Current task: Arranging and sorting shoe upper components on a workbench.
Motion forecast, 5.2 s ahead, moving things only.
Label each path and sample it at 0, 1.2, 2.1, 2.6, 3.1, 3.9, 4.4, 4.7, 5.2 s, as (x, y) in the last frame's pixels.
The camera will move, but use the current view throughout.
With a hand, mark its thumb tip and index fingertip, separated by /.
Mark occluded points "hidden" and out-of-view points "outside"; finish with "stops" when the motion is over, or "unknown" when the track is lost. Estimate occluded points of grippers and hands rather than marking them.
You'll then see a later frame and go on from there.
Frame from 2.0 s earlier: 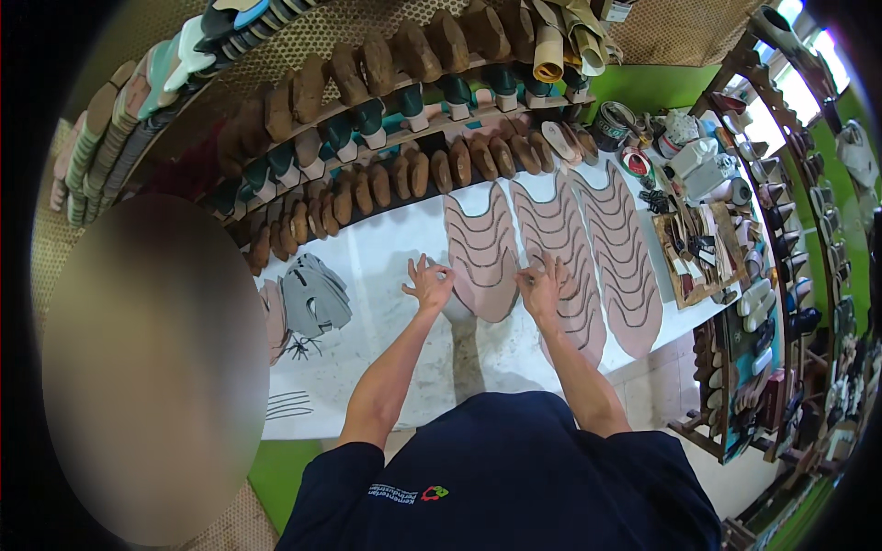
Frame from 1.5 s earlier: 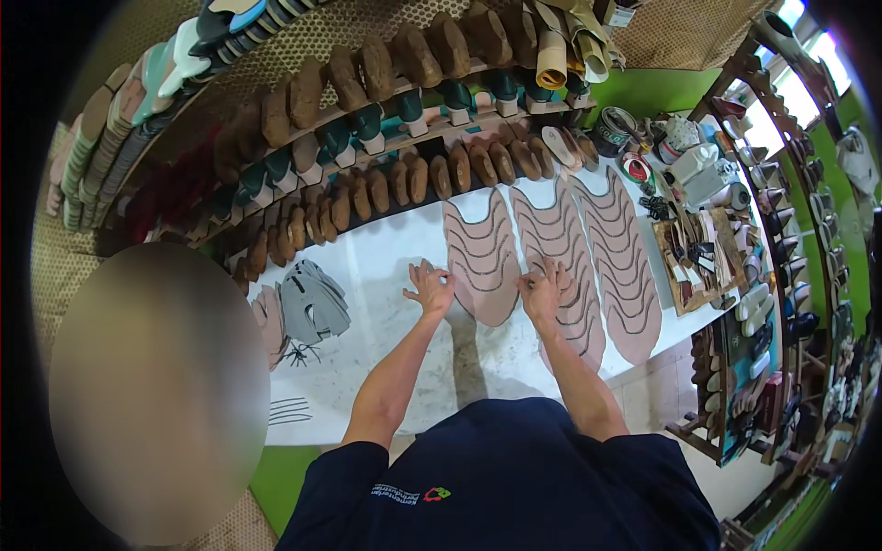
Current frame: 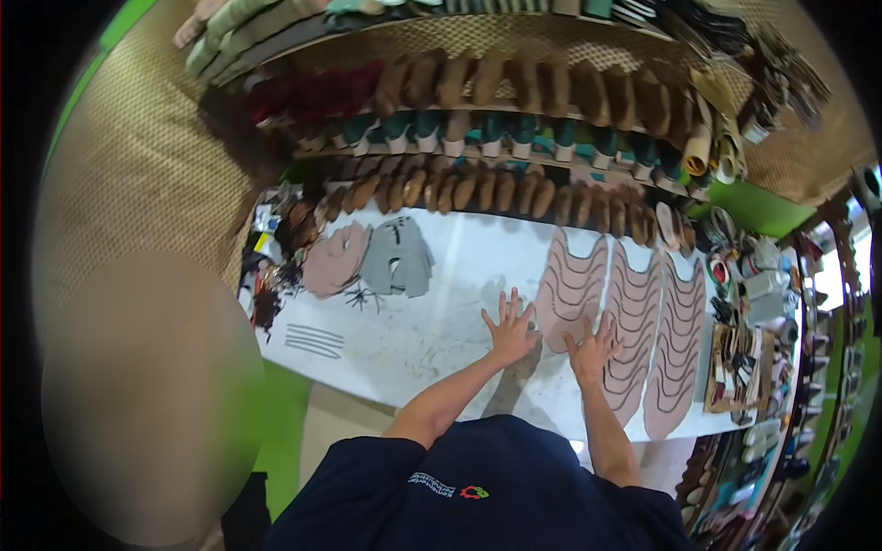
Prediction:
pink U-shaped shoe upper: hidden (347, 261) (340, 230) (338, 197) (361, 201) (325, 200) (314, 150) (308, 191) (364, 307)
left hand: (538, 335)/(530, 306) (352, 309)/(350, 291) (357, 304)/(357, 288) (358, 306)/(358, 290) (356, 304)/(353, 285) (365, 288)/(363, 270) (366, 289)/(364, 271) (358, 301)/(354, 279) (359, 325)/(356, 304)
right hand: (566, 335)/(585, 318) (364, 286)/(362, 280) (350, 216)/(352, 211) (340, 181)/(349, 177) (363, 184)/(374, 178) (332, 188)/(337, 182) (313, 142)/(321, 135) (318, 180)/(329, 175) (381, 314)/(381, 308)

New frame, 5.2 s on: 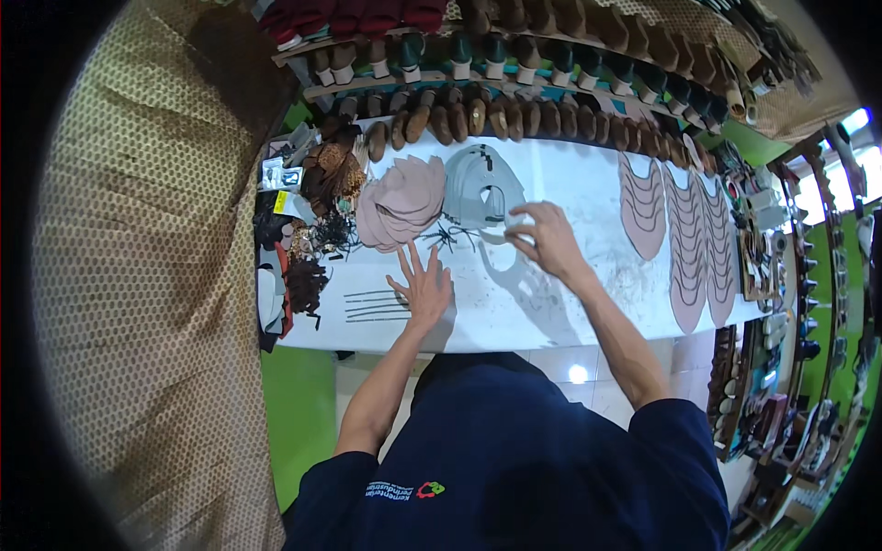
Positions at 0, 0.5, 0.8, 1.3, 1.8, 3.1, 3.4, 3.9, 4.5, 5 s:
pink U-shaped shoe upper: (496, 240) (506, 310) (506, 311) (510, 312) (510, 312) (510, 312) (510, 312) (511, 296) (518, 291) (519, 293)
thin black trim strip: (375, 292) (375, 292) (375, 292) (375, 292) (375, 292) (515, 312) (515, 312) (512, 306) (510, 305) (507, 296)
left hand: (448, 273)/(436, 250) (475, 324)/(478, 304) (475, 326)/(472, 309) (421, 329)/(419, 322) (425, 324)/(424, 312) (480, 314)/(475, 310) (473, 310)/(470, 307) (457, 296)/(466, 283) stops
right hand: (513, 245)/(510, 239) (514, 333)/(516, 326) (516, 325)/(518, 319) (450, 324)/(450, 319) (433, 318)/(434, 313) (556, 322)/(559, 320) (561, 322)/(562, 321) (478, 307)/(481, 302) (477, 302)/(481, 299) (477, 281)/(479, 278)

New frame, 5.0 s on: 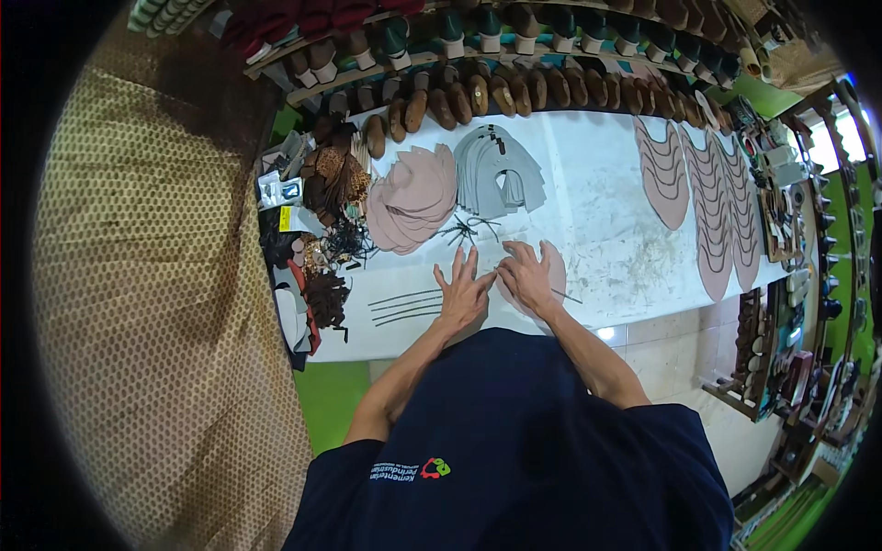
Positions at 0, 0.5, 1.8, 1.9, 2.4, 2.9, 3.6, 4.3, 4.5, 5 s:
pink U-shaped shoe upper: (547, 280) (547, 280) (520, 293) stops
left hand: (484, 287)/(495, 276) (483, 290)/(495, 275) (488, 287)/(494, 266) (490, 289)/(497, 267) (494, 289)/(500, 267) (493, 291)/(503, 271) (495, 291)/(507, 271) (502, 296)/(509, 275) stops
right hand: (501, 271)/(503, 267) (500, 270)/(501, 266) (521, 275)/(524, 275) (521, 275)/(524, 275) (520, 279)/(524, 279) (520, 280)/(523, 281) (517, 283)/(520, 283) (524, 291)/(529, 286) (524, 288)/(529, 286) (520, 290)/(526, 292)

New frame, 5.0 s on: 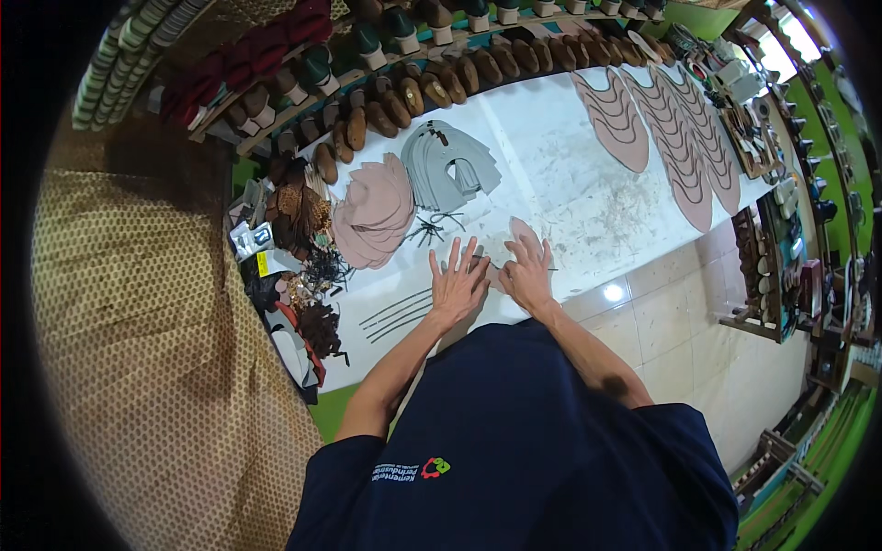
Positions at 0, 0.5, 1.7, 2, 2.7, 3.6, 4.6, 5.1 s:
pink U-shaped shoe upper: (502, 280) (502, 279) (512, 281) (512, 282) (514, 282) (518, 282) stops
right hand: (501, 272)/(508, 273) (503, 273)/(508, 273) (514, 285)/(520, 282) (519, 279)/(523, 276) (520, 273)/(524, 271) (519, 269)/(521, 266) (519, 262)/(521, 259) (531, 273)/(536, 262)

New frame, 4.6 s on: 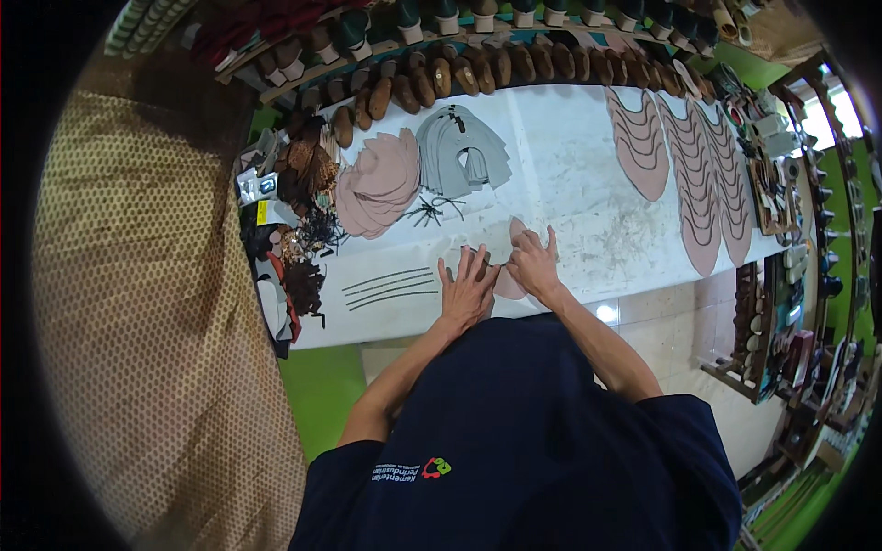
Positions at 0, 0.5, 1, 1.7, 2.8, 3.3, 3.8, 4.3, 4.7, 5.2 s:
pink U-shaped shoe upper: (510, 282) (512, 283) (516, 279) (517, 278) (520, 272) stops
left hand: (490, 287)/(499, 265) (499, 288)/(499, 266) (498, 288)/(499, 266) (500, 287)/(499, 263) (502, 289)/(504, 262) (509, 292)/(507, 259) (511, 290)/(511, 258) (513, 284)/(511, 253) stops
right hand: (511, 263)/(515, 260) (520, 276)/(528, 266) (535, 263)/(538, 260) (534, 262)/(534, 256) (529, 249)/(531, 247) (525, 247)/(527, 243) (523, 244)/(523, 238) (521, 241)/(519, 236) stops

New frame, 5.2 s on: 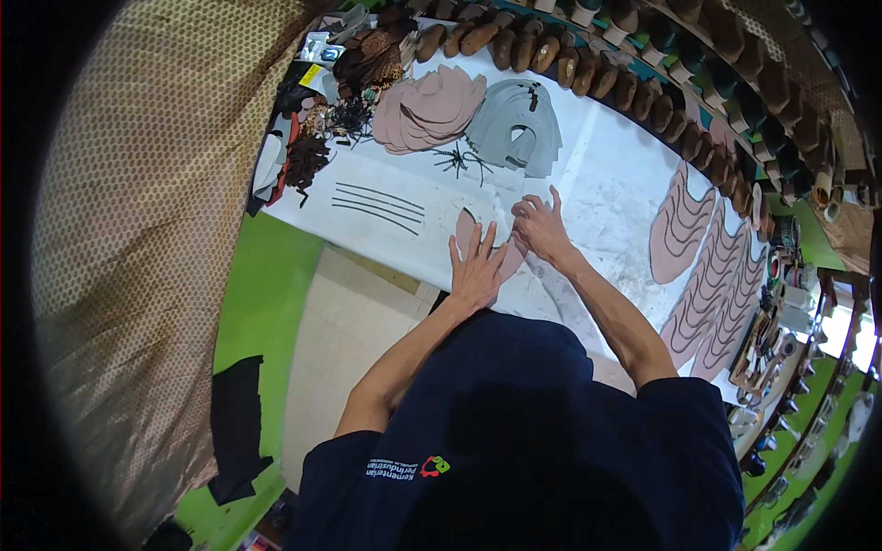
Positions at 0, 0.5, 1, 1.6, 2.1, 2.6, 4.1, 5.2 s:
left hand: (496, 269)/(506, 244) (501, 264)/(507, 243) (504, 260)/(515, 238) (504, 259)/(516, 237) (503, 259)/(519, 234) stops

